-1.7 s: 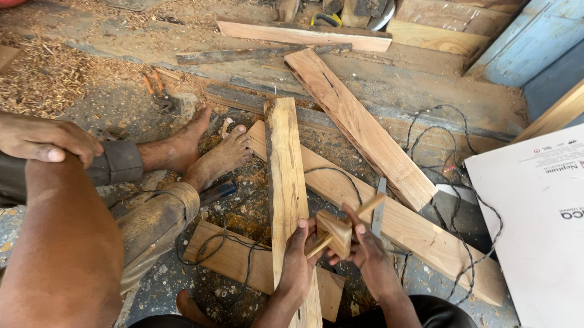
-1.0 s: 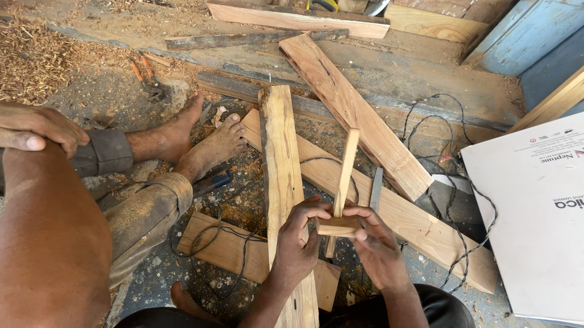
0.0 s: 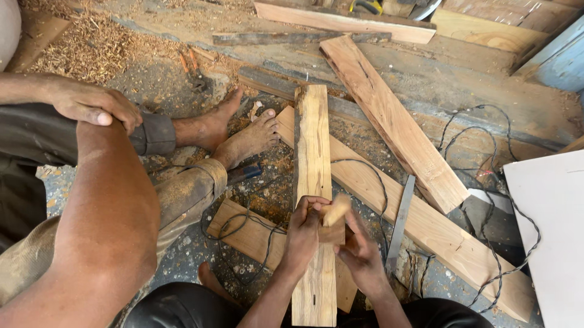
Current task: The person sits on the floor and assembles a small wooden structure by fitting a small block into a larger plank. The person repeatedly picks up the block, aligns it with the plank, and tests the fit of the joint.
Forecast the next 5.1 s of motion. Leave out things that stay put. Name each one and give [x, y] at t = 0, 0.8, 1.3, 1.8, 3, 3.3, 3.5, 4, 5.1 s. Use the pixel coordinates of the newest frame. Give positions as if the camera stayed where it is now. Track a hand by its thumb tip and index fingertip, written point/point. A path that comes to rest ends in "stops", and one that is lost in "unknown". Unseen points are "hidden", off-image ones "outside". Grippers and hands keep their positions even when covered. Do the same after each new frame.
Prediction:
wooden marking gauge (square block on a stick): [332, 225] [333, 230] [334, 236] [336, 220] [385, 229] [395, 230] [402, 230] [399, 232] [351, 210]
left hand: [316, 204]/[326, 208] [319, 205]/[328, 208] [315, 211]/[324, 213] [317, 210]/[323, 218] [349, 235]/[347, 225] [369, 243]/[360, 231] [378, 249]/[365, 239] [382, 250]/[377, 245] [351, 226]/[341, 202]
right hand: [333, 249]/[344, 204] [336, 253]/[346, 204] [335, 257]/[342, 212] [341, 268]/[348, 222] [386, 244]/[377, 196] [396, 252]/[378, 202] [422, 245]/[387, 209] [432, 237]/[379, 211] [385, 220]/[356, 207]

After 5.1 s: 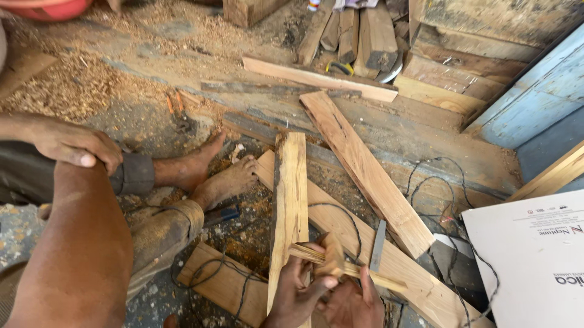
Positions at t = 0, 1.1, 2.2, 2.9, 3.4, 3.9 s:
wooden marking gauge (square block on a stick): [333, 260] [311, 265] [327, 279] [312, 285] [310, 274] [326, 266]
left hand: [332, 279]/[323, 252] [307, 249]/[311, 244] [316, 268]/[312, 263] [291, 247]/[293, 244] [290, 242]/[295, 240] [295, 245]/[299, 244]
right hand: [366, 270]/[338, 256] [341, 286]/[336, 275] [312, 300]/[327, 253] [297, 305]/[319, 257] [296, 299]/[320, 260] [324, 276]/[332, 248]

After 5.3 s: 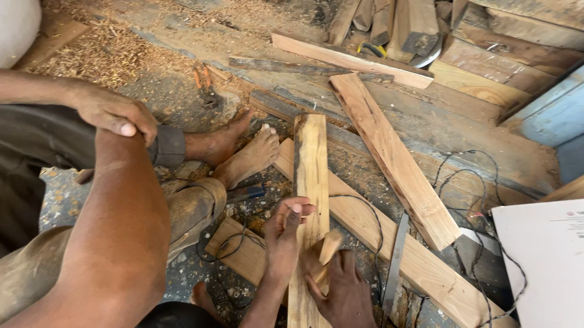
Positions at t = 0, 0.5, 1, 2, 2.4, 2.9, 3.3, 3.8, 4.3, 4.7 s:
wooden marking gauge (square block on a stick): [321, 260] [321, 258] [349, 264] [349, 264] [380, 256] [400, 272] [405, 270] [391, 270] [391, 264] [359, 275]
left hand: [297, 206]/[308, 203] [305, 215]/[319, 217] [342, 244]/[348, 224] [322, 233]/[353, 244] [360, 250]/[367, 229] [409, 298]/[395, 238] [412, 310]/[409, 258] [403, 301]/[397, 256] [386, 279]/[392, 244] [344, 247]/[362, 255]
right hand: [312, 277]/[338, 235] [306, 280]/[328, 250] [366, 257]/[345, 269] [359, 262]/[345, 281] [409, 259]/[380, 255] [437, 258]/[397, 272] [421, 261]/[403, 260] [421, 271]/[406, 258] [398, 290]/[399, 243] [342, 298]/[370, 252]

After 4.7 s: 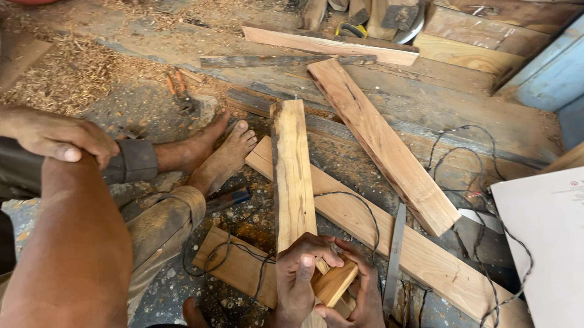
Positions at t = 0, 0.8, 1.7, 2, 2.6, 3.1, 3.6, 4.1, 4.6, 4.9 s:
wooden marking gauge (square block on a stick): [332, 278] [324, 273] [328, 268] [328, 272] [316, 263] [320, 260] [324, 253] [326, 260] [306, 234] [308, 230]
left hand: [307, 254]/[332, 258] [296, 240]/[324, 257] [320, 253]/[326, 225] [305, 243]/[325, 233] [317, 236]/[320, 235] [312, 234]/[317, 230] [306, 229]/[312, 225] [325, 245]/[331, 245] [309, 239]/[312, 225] [304, 237]/[304, 219]
right hand: [318, 303]/[348, 250] [313, 299]/[345, 248] [336, 270]/[341, 248] [328, 272]/[336, 255] [331, 264]/[323, 269] [334, 259]/[320, 253] [344, 250]/[329, 258] [348, 254]/[339, 284] [345, 258]/[333, 276] [346, 258]/[336, 272]

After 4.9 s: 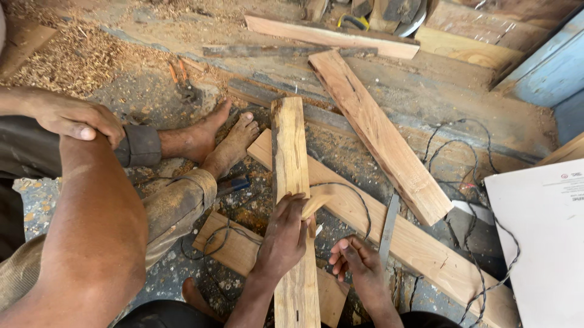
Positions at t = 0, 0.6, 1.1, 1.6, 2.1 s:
wooden marking gauge (square block on a stick): [308, 213] [312, 219] [304, 216] [313, 239] [349, 229]
left hand: [305, 220]/[305, 203] [308, 227]/[311, 216] [301, 214]/[303, 212] [271, 203]/[307, 191] [335, 247]/[338, 211]
right hand: [344, 242]/[335, 254] [345, 244]/[336, 254] [348, 239]/[342, 244] [317, 272]/[340, 224] [334, 259]/[365, 229]

